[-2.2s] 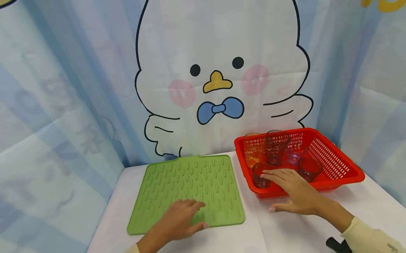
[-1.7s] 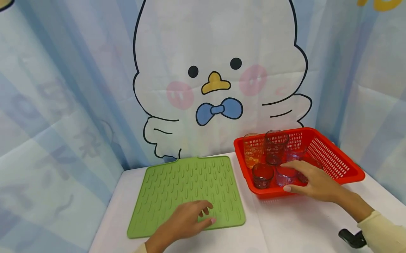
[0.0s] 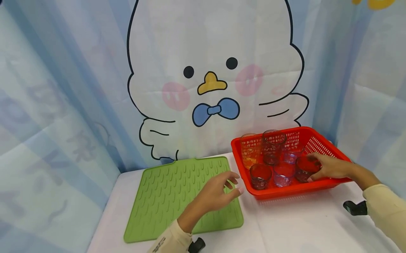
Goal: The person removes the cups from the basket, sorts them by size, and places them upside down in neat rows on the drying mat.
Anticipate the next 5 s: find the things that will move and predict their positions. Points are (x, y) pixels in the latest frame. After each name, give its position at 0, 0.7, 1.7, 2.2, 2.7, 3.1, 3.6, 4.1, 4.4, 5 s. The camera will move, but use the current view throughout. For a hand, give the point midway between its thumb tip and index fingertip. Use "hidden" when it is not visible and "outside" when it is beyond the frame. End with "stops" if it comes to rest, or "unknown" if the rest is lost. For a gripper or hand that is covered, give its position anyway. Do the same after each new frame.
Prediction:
smoky gray transparent cup: (306, 168) (307, 168) (298, 161) (277, 182) (270, 190) (266, 194) (263, 197) (260, 192) (260, 193) (258, 194)
left hand: (242, 183) (250, 180) (252, 172) (258, 178) (264, 187) (264, 191) (261, 192) (259, 188) stops
right hand: (305, 167) (305, 166) (292, 159) (275, 180) (268, 189) (266, 192) (263, 194) (259, 202) (254, 200) (252, 201)

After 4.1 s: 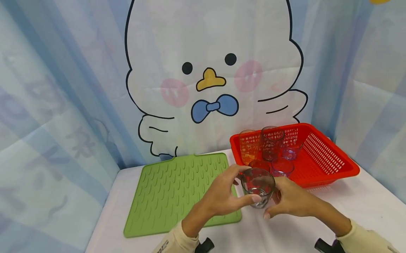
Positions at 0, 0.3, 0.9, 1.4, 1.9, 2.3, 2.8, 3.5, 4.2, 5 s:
smoky gray transparent cup: (258, 187) (257, 187) (255, 189) (250, 191) (250, 192) (249, 195) (250, 201) (254, 203) (253, 204) (241, 200)
left hand: (256, 183) (256, 184) (256, 185) (253, 187) (245, 188) (242, 194) (238, 202) (186, 212) (149, 219) (141, 224)
right hand: (257, 197) (252, 195) (250, 197) (254, 200) (256, 195) (256, 193) (255, 194) (257, 196) (255, 197) (242, 194)

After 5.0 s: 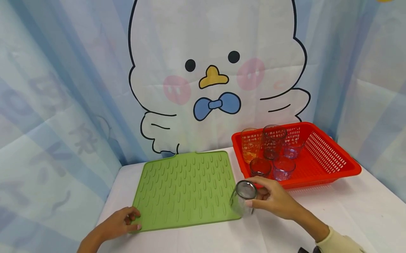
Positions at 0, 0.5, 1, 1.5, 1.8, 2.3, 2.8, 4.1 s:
smoky gray transparent cup: (243, 197) (221, 198) (201, 197) (189, 194) (179, 191) (166, 190) (158, 189) (159, 188)
right hand: (244, 191) (220, 192) (200, 192) (187, 189) (178, 187) (165, 185) (158, 182) (175, 184)

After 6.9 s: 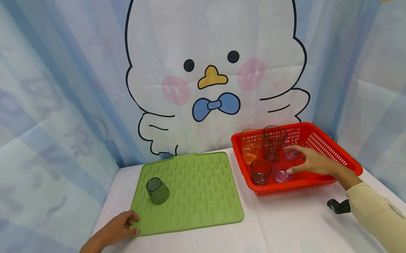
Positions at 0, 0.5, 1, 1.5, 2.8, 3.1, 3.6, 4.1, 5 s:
light blue transparent cup: (284, 171) (284, 171) (284, 170) (286, 168) (276, 170) (264, 185) (250, 203) (238, 214) (228, 227)
left hand: (142, 225) (141, 224) (141, 224) (142, 224) (174, 212) (186, 212) (204, 213) (219, 214) (229, 223)
right hand: (285, 160) (286, 165) (285, 167) (286, 166) (278, 168) (266, 182) (252, 199) (241, 211) (233, 224)

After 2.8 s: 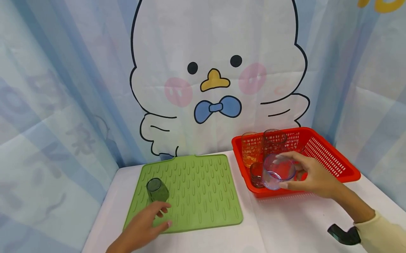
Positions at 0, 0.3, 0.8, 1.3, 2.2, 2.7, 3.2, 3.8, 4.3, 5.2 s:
light blue transparent cup: (278, 171) (266, 185) (252, 202) (240, 213) (231, 225) (230, 226) (230, 221) stops
left hand: (174, 213) (186, 212) (204, 213) (220, 215) (230, 223) (229, 225) (229, 219) (231, 219) (230, 215) (225, 218)
right hand: (279, 171) (267, 184) (252, 200) (242, 212) (234, 225) (233, 226) (231, 228) (228, 229) (230, 226) (237, 217)

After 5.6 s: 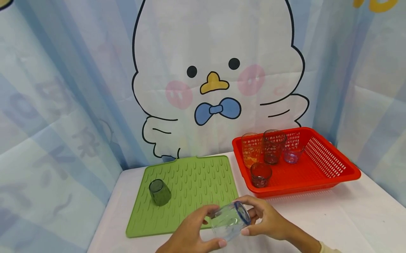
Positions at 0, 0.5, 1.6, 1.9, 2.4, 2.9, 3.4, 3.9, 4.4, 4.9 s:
light blue transparent cup: (230, 221) (230, 225) (233, 225) (233, 225) (229, 222) (220, 215) (204, 207) (193, 196) (187, 190) (183, 188)
left hand: (224, 220) (226, 227) (178, 223) (161, 217) (152, 218) (152, 219) unknown
right hand: (238, 214) (235, 217) (237, 215) (236, 215) (231, 213) (221, 207) (205, 201) (192, 190) (186, 184) (183, 181)

